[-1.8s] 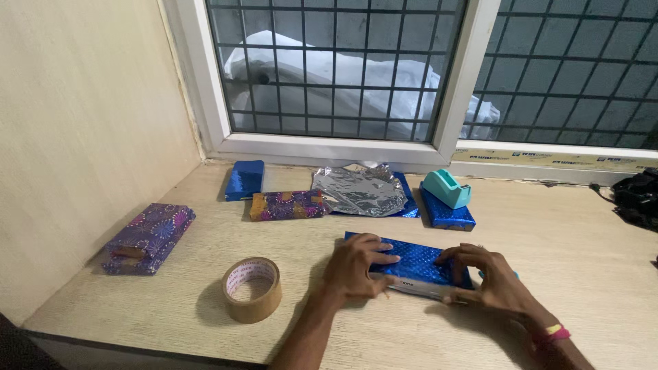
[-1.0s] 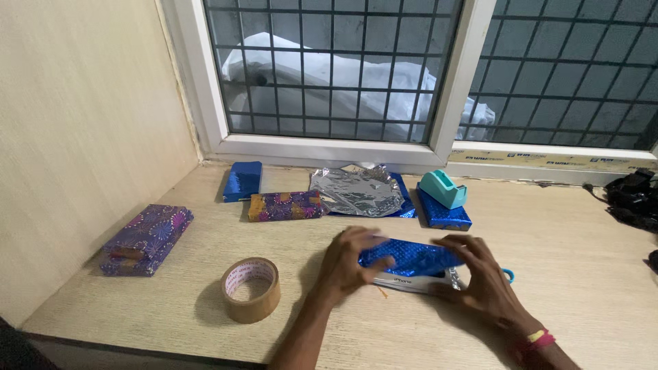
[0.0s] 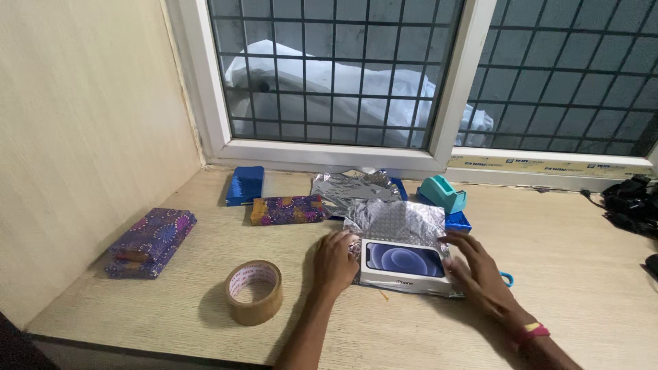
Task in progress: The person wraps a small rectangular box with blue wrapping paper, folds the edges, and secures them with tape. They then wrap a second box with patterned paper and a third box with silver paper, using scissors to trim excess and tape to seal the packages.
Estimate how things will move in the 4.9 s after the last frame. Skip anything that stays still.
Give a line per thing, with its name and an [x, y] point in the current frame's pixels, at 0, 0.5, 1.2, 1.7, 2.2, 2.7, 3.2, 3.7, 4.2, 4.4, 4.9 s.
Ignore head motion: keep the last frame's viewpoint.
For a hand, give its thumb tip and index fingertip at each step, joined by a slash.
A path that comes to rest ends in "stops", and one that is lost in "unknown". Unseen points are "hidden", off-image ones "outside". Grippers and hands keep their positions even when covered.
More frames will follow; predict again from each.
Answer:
white iPhone box: [404, 265] [409, 269] [428, 248] [412, 269] [409, 283] [398, 280] [390, 280] [371, 294] [367, 283] [377, 283] [398, 284]
blue and silver wrapping paper: [397, 234] [396, 236] [413, 291] [408, 308] [408, 304] [431, 290] [421, 286] [386, 281] [386, 279] [391, 277] [407, 269]
left hand: [349, 254]/[353, 239] [360, 263]/[359, 247] [383, 286]/[382, 278] [378, 279]/[380, 269] [403, 306]/[396, 271] [374, 271]/[362, 250] [345, 263]/[341, 251] [346, 273]/[345, 262] [346, 269]/[343, 263] [347, 272]/[347, 256] [372, 295]/[382, 270]
right hand: [444, 262]/[441, 240] [425, 294]/[433, 250] [434, 263]/[467, 241] [458, 257]/[444, 262] [445, 280]/[442, 275] [466, 266]/[478, 277] [452, 260]/[452, 251] [377, 282]/[376, 266] [366, 299]/[377, 273] [349, 322]/[367, 269] [409, 298]/[406, 275]

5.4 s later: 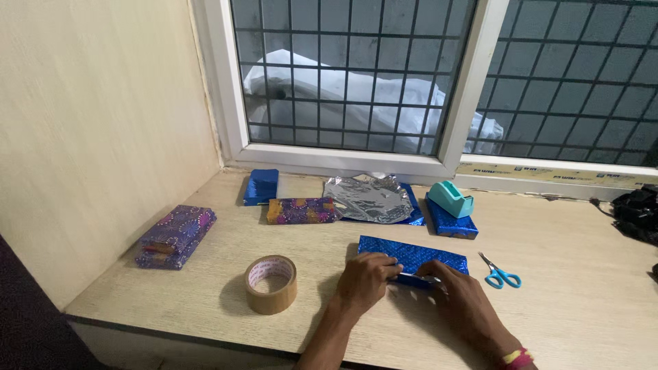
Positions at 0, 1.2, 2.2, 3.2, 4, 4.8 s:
blue and silver wrapping paper: [413, 261] [410, 263] [416, 263] [413, 264] [414, 263] [408, 236]
left hand: [390, 273]/[400, 269] [399, 279]/[392, 271] [387, 283]/[388, 269] [389, 287]/[390, 264] [368, 271]/[358, 247] [390, 262]/[377, 240]
right hand: [422, 292]/[417, 272] [431, 283]/[427, 273] [432, 284]/[426, 255] [430, 284]/[424, 270] [430, 282]/[425, 266] [410, 301]/[415, 258]

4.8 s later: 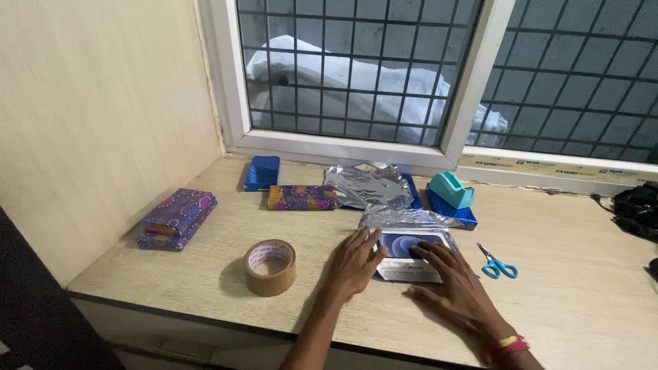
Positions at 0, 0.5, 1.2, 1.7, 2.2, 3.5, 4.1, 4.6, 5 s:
left hand: [389, 251]/[377, 229] [399, 299]/[400, 255] [392, 269]/[394, 244] [395, 261]/[381, 236] [394, 259]/[377, 235] [356, 249]/[365, 239] [359, 252]/[370, 244] [358, 254]/[368, 253] [362, 256]/[368, 255]
right hand: [408, 289]/[414, 247] [420, 275]/[413, 252] [424, 271]/[414, 250] [422, 269]/[416, 251] [424, 265]/[417, 249] [480, 275]/[466, 249] [482, 279]/[459, 253] [478, 276]/[458, 250] [475, 275]/[459, 252]

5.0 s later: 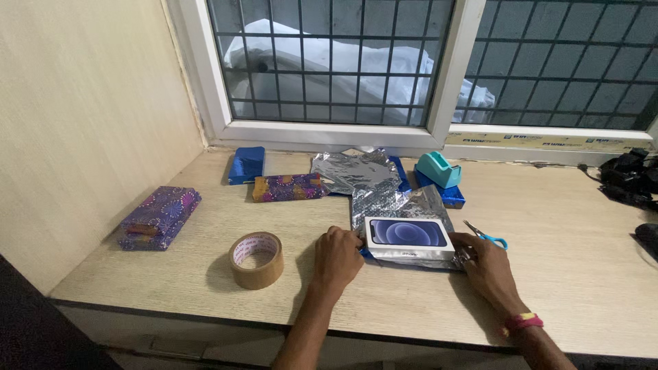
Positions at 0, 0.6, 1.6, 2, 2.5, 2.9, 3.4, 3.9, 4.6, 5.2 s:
left hand: [353, 246]/[359, 244] [352, 247]/[357, 246] [386, 271]/[388, 245] [381, 252]/[386, 244] [387, 269]/[388, 245] [383, 263]/[389, 244] [379, 256]/[388, 245] stops
right hand: [467, 257]/[451, 235] [466, 258]/[452, 236] [433, 261]/[418, 244] [435, 261]/[416, 242] [435, 263]/[417, 243] [434, 264]/[418, 245] [435, 263]/[417, 243] [436, 261]/[418, 245] [437, 241]/[430, 229] [405, 219]/[395, 210]

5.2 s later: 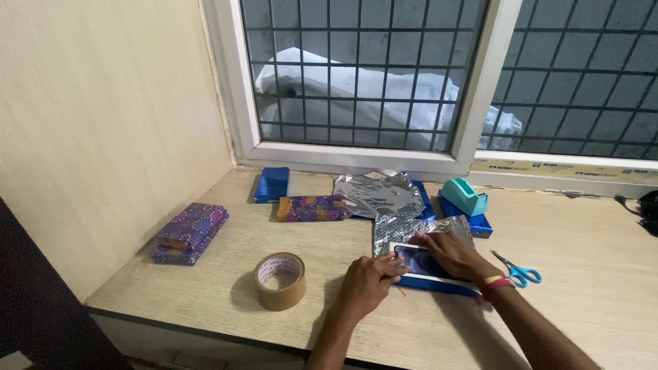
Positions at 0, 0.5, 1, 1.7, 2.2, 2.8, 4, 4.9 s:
white iPhone box: [429, 267] [428, 267] [428, 267] [427, 270] [428, 271] [427, 273] [425, 272] [446, 278]
blue and silver wrapping paper: [417, 238] [417, 238] [419, 238] [417, 238] [418, 239] [442, 249] stops
brown packing tape roll: [280, 281] [280, 281] [280, 281] [280, 281] [280, 281] [280, 276] [370, 252] [385, 248]
left hand: [399, 278]/[409, 270] [396, 278]/[407, 271] [397, 279]/[407, 274] [395, 281]/[406, 276] [391, 272]/[402, 266] [306, 285]/[295, 258] [367, 242]/[370, 246] [396, 267]/[378, 248]
right hand: [426, 242]/[415, 233] [420, 243]/[411, 243] [420, 243]/[410, 244] [420, 246]/[412, 238] [425, 252]/[410, 236] [425, 251]/[413, 243] [417, 253]/[414, 247] [398, 257]/[396, 244]

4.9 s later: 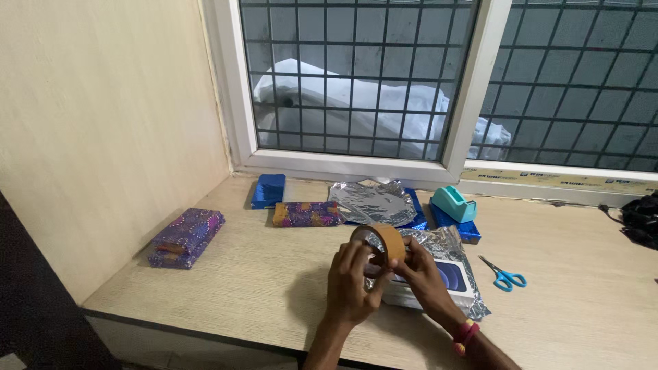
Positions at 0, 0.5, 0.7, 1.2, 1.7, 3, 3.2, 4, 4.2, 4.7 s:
left hand: [388, 268]/[371, 251] [369, 257]/[372, 255] [367, 257]/[369, 268] [361, 258]/[357, 275] [362, 259]/[358, 276] [362, 264]/[364, 273] [363, 263]/[365, 272] [370, 268]/[370, 259] [370, 270]/[373, 253] [373, 270]/[375, 262]
right hand: [391, 259]/[389, 247] [383, 267]/[385, 253] [382, 272]/[383, 256] [380, 274]/[380, 257] [379, 275]/[381, 259] [379, 274]/[380, 260] [378, 274]/[380, 261] [376, 275]/[379, 254] [377, 276]/[377, 259] [388, 262]/[387, 252]

